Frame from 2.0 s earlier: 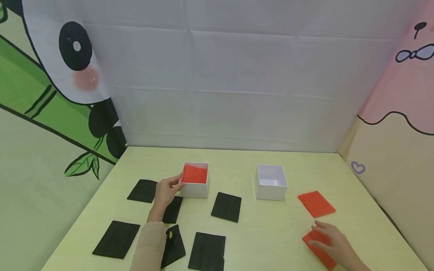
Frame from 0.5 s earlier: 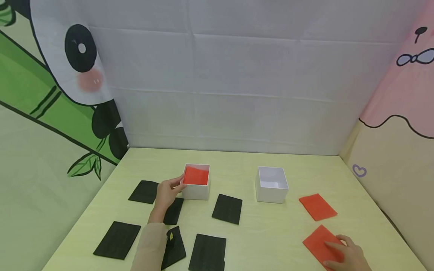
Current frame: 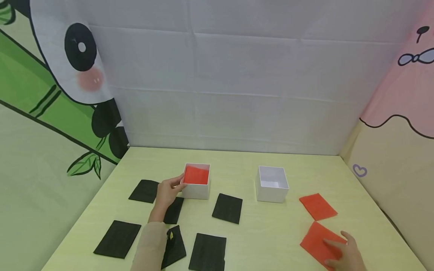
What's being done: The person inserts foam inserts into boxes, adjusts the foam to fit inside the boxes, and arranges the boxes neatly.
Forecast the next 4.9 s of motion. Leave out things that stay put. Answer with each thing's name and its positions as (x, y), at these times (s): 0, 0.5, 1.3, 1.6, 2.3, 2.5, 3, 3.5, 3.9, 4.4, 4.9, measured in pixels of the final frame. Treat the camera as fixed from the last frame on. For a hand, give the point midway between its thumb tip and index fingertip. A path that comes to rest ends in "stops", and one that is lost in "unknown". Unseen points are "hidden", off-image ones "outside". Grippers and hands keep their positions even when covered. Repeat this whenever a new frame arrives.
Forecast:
red foam square: (323, 245) (317, 241) (288, 237) (278, 231) (255, 219) (250, 211) (244, 196) (232, 185) (222, 180) (208, 173) (198, 171)
right hand: (317, 250) (313, 242) (286, 230) (276, 225) (254, 213) (249, 206) (243, 192) (232, 181) (223, 175) (208, 167) (200, 164)

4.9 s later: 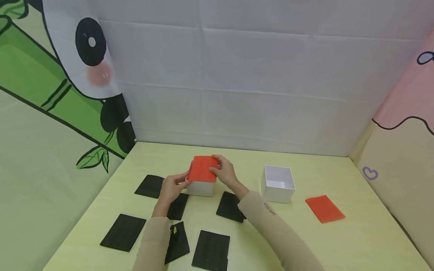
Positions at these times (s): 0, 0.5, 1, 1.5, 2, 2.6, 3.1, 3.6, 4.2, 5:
red foam square: (203, 169) (202, 168) (202, 168) (202, 169) (202, 170) (202, 170) (202, 171) (198, 169) (197, 171) (195, 173)
right hand: (205, 162) (204, 160) (203, 161) (201, 165) (202, 167) (202, 167) (201, 170) (189, 165) (184, 172) (183, 174)

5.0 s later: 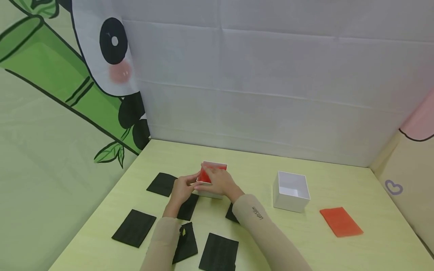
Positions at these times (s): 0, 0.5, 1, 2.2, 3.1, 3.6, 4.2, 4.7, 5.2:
right hand: (194, 176) (197, 175) (203, 178) (221, 193) (238, 212) (252, 221) (270, 227) (290, 231) (304, 230)

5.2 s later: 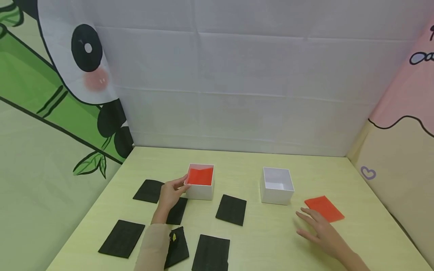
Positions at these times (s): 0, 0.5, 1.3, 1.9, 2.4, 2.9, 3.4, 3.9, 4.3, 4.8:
red foam square: (324, 209) (324, 209) (319, 208) (320, 207) (321, 209) (326, 212) (326, 214) (316, 220) (303, 225) (286, 221)
right hand: (289, 222) (296, 214) (305, 208) (308, 210) (317, 209) (324, 208) (324, 210) (314, 218) (302, 222) (286, 220)

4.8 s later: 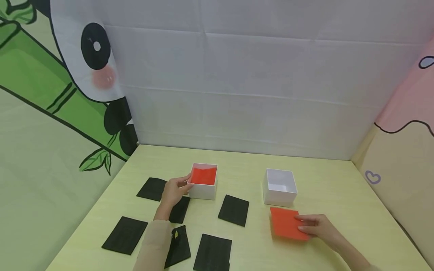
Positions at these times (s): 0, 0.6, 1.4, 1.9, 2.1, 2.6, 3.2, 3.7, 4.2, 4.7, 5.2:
red foam square: (289, 224) (271, 216) (251, 203) (237, 192) (233, 187) (224, 178) (210, 170) (203, 171) stops
right hand: (289, 222) (273, 215) (252, 201) (240, 191) (236, 186) (227, 176) (211, 167) (206, 167) (203, 172) (202, 177) (199, 174)

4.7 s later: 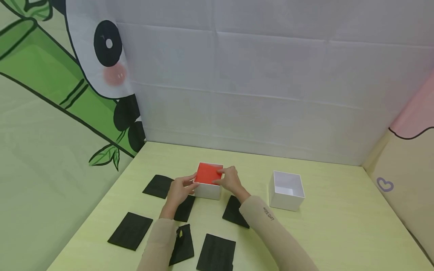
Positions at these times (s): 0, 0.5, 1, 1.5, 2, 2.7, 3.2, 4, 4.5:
left hand: (192, 178) (192, 178) (192, 178) (192, 178) (192, 177) (191, 176) (189, 179) (191, 187) (194, 191)
right hand: (208, 177) (205, 174) (204, 176) (206, 175) (207, 174) (220, 166) (236, 166) (263, 172) (283, 177)

